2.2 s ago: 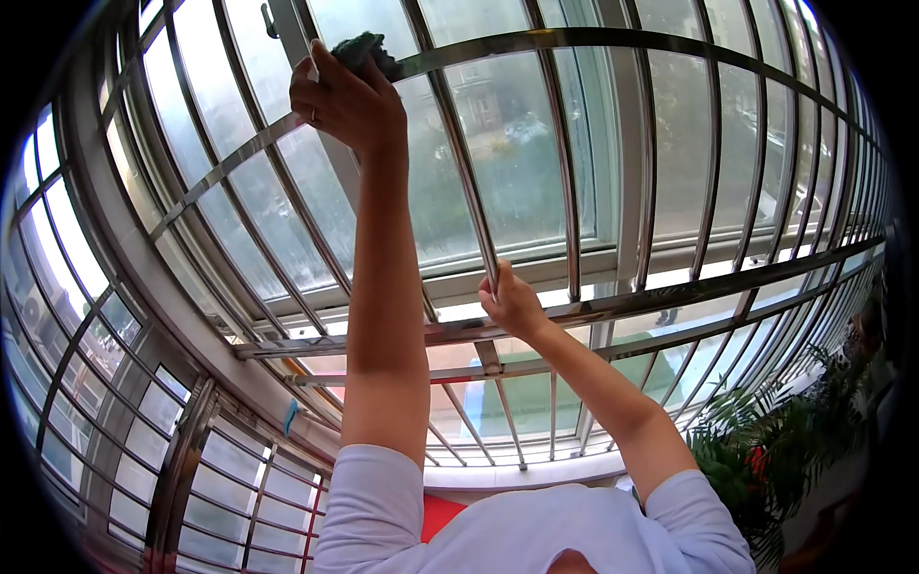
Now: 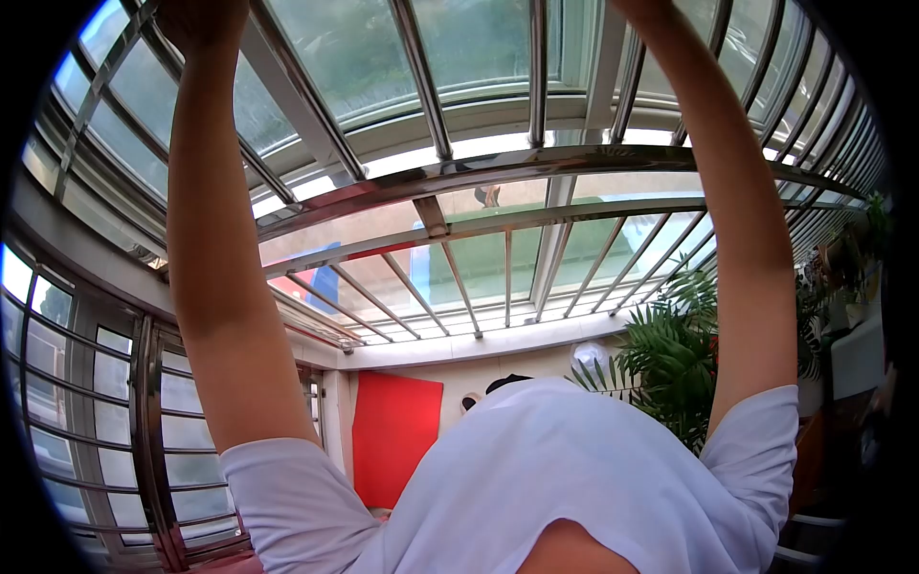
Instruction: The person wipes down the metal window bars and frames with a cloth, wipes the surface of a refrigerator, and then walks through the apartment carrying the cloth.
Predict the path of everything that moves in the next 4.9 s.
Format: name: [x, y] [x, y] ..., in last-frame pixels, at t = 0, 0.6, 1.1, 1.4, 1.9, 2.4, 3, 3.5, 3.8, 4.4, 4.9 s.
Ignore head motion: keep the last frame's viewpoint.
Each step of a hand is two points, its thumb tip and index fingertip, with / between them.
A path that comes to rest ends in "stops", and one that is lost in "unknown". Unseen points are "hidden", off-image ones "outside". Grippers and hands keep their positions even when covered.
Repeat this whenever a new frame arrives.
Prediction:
gray-blue cleaning cloth: hidden [293, 181] [286, 188] [282, 188] [278, 202] [257, 212] [212, 222] [201, 241] [175, 261] [172, 265] hidden
right hand: outside [367, 183]/[342, 184] [343, 210]/[309, 198] [326, 215]/[307, 192] [315, 219]/[301, 186] [314, 217]/[299, 186] [317, 217]/[303, 183] [289, 221]/[269, 204] [233, 209]/[221, 199] [203, 224]/[187, 209] [219, 214]/[215, 184]

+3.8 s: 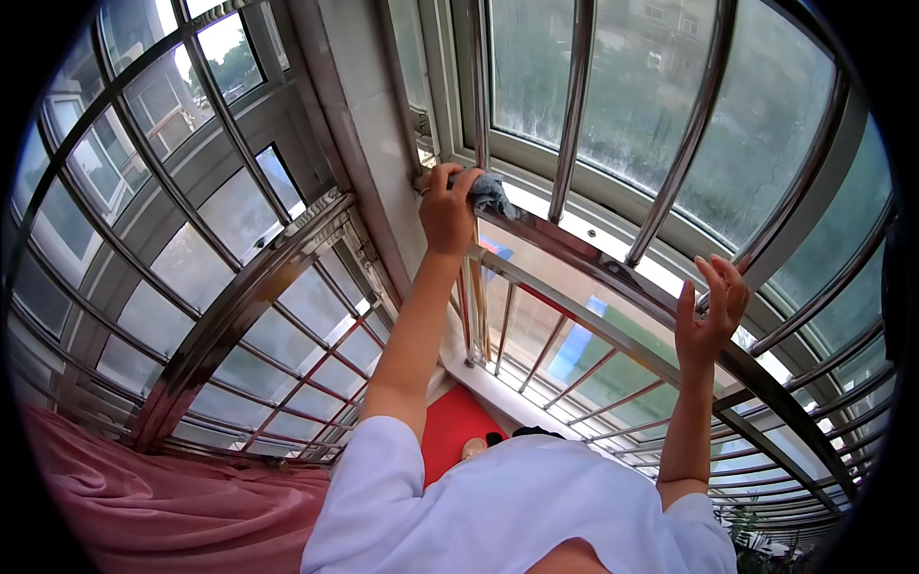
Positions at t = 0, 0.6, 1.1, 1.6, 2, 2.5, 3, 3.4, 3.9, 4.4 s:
gray-blue cleaning cloth: [487, 194] [471, 190] hidden hidden hidden [446, 41] [470, 22] [490, 7] [505, 125] [518, 95]
left hand: [467, 191]/[479, 174] [447, 187]/[458, 172] [472, 140]/[470, 140] [473, 125]/[474, 124] [462, 87]/[459, 86] [445, 2]/outside [461, 108]/[459, 107] outside [496, 114]/[512, 111] [502, 81]/[509, 77]
right hand: [691, 280]/[698, 262] [624, 235]/[638, 206] [623, 230]/[655, 203] [621, 231]/[655, 205] [623, 236]/[654, 206] stops

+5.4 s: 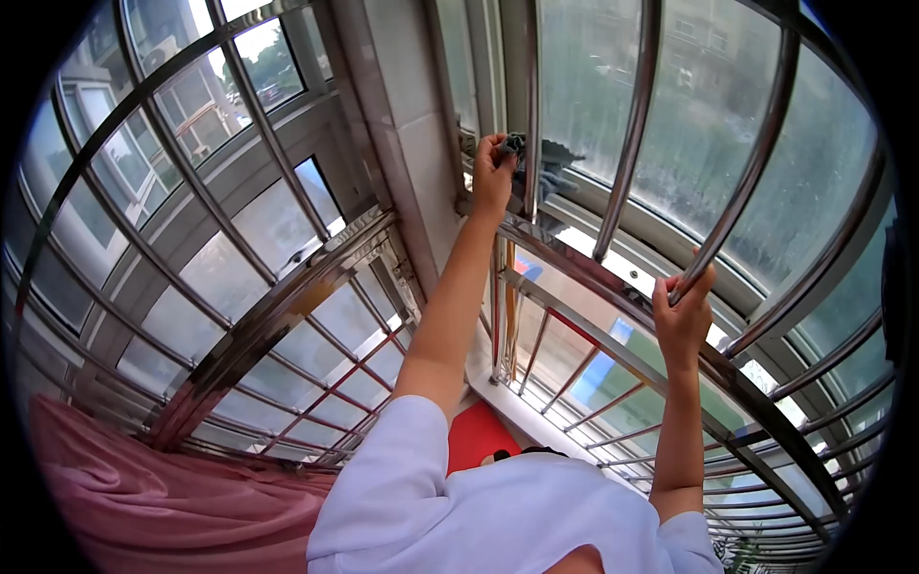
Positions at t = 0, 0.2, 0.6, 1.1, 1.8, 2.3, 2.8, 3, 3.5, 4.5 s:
gray-blue cleaning cloth: [537, 162] [415, 237] [340, 226] [344, 224] [347, 232] [248, 328] [382, 309] [291, 244] [169, 131] [280, 119]
left hand: [516, 155]/[510, 141] [391, 228]/[376, 215] [379, 222]/[371, 195] [361, 225]/[366, 200] [347, 245]/[348, 220] [256, 340]/[229, 319] [352, 346]/[335, 306] [206, 301]/[170, 295] [203, 290]/[197, 290] [212, 297]/[210, 295]
right hand: [664, 281]/[697, 254] [662, 281]/[697, 248] [661, 276]/[697, 246] [664, 281]/[697, 251] [666, 276]/[697, 249] [538, 345]/[540, 317] [379, 305]/[372, 297] [286, 273]/[292, 246] [166, 159]/[174, 144] [269, 136]/[276, 114]

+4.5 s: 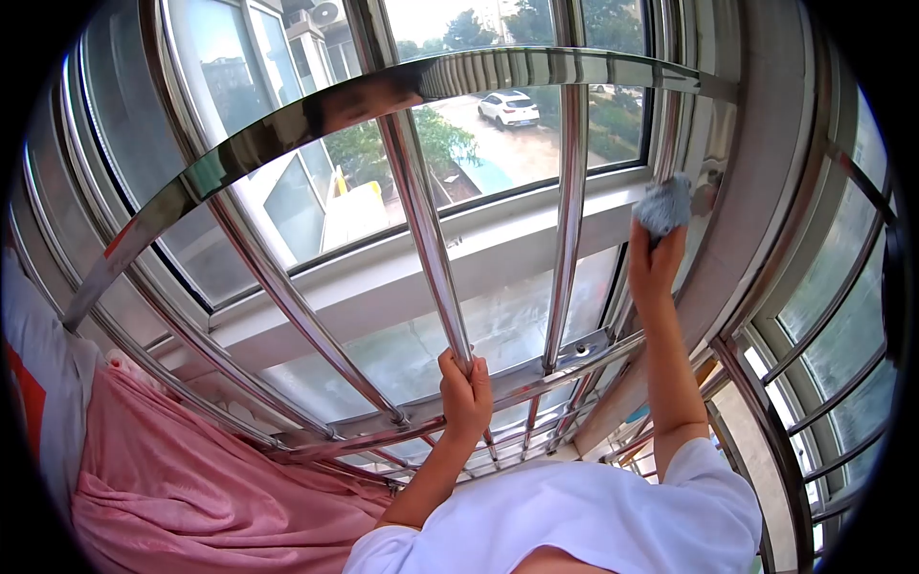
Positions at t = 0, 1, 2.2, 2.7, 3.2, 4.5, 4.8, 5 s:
gray-blue cleaning cloth: [662, 207] [643, 317] [520, 389] [592, 364] [577, 369] [392, 460] [288, 473] [320, 452]
left hand: [477, 359]/[466, 351] [478, 357]/[467, 350] [477, 360]/[464, 351] [478, 361]/[467, 351] [476, 362]/[465, 351] [396, 477]/[386, 452] [298, 473]/[282, 470] [350, 450]/[321, 448]
right hand: [639, 216]/[656, 194] [632, 338]/[641, 314] [526, 406]/[531, 406] [594, 381]/[593, 377] [573, 384]/[576, 378] [419, 483]/[403, 470] [463, 438]/[446, 431] [477, 396]/[467, 382]

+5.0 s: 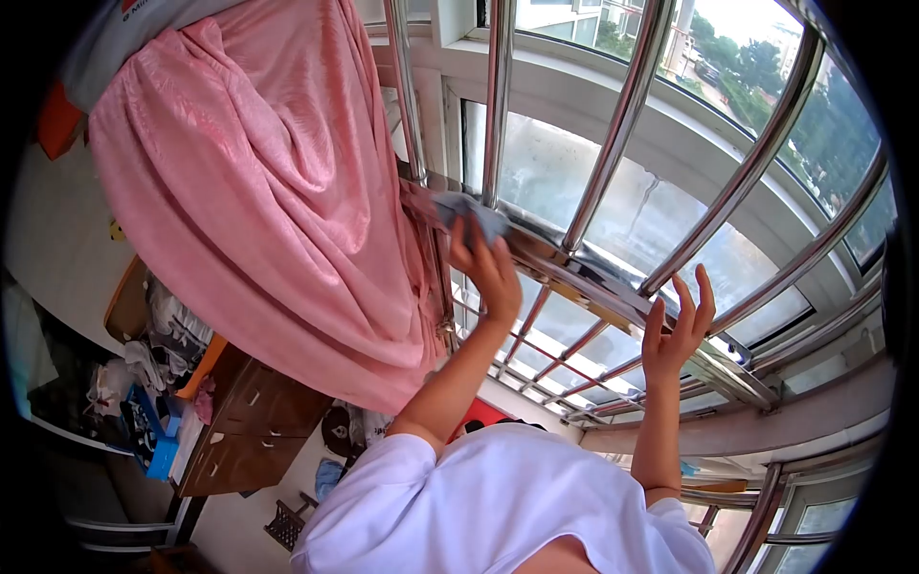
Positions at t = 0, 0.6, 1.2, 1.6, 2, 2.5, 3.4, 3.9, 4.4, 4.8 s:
gray-blue cleaning cloth: [468, 218] [412, 180] [455, 22] [466, 28] outside hidden hidden outside hidden hidden
left hand: [498, 241]/[472, 216] [427, 191]/[404, 173] [475, 37]/[464, 11] [468, 44]/[458, 20] outside unknown
right hand: [664, 297]/[676, 275] [654, 293]/[681, 269] [656, 298]/[683, 272] [654, 303]/[681, 275] [655, 307]/[683, 276] [653, 308]/[681, 278] [651, 310]/[685, 278] [744, 300]/[776, 271] [826, 225]/[859, 213] [826, 228]/[853, 214]

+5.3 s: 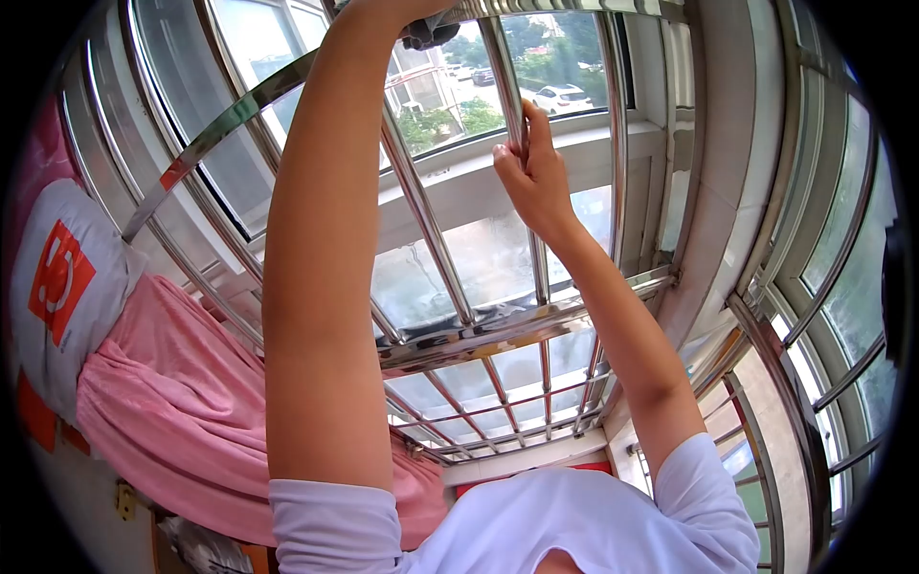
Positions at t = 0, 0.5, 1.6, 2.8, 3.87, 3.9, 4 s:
gray-blue cleaning cloth: [429, 29] [512, 5] outside outside outside outside outside
left hand: outside [538, 1]/outside [482, 17]/[427, 8] stops
right hand: [505, 148]/[522, 106] [545, 9]/outside [576, 16]/outside outside outside outside outside

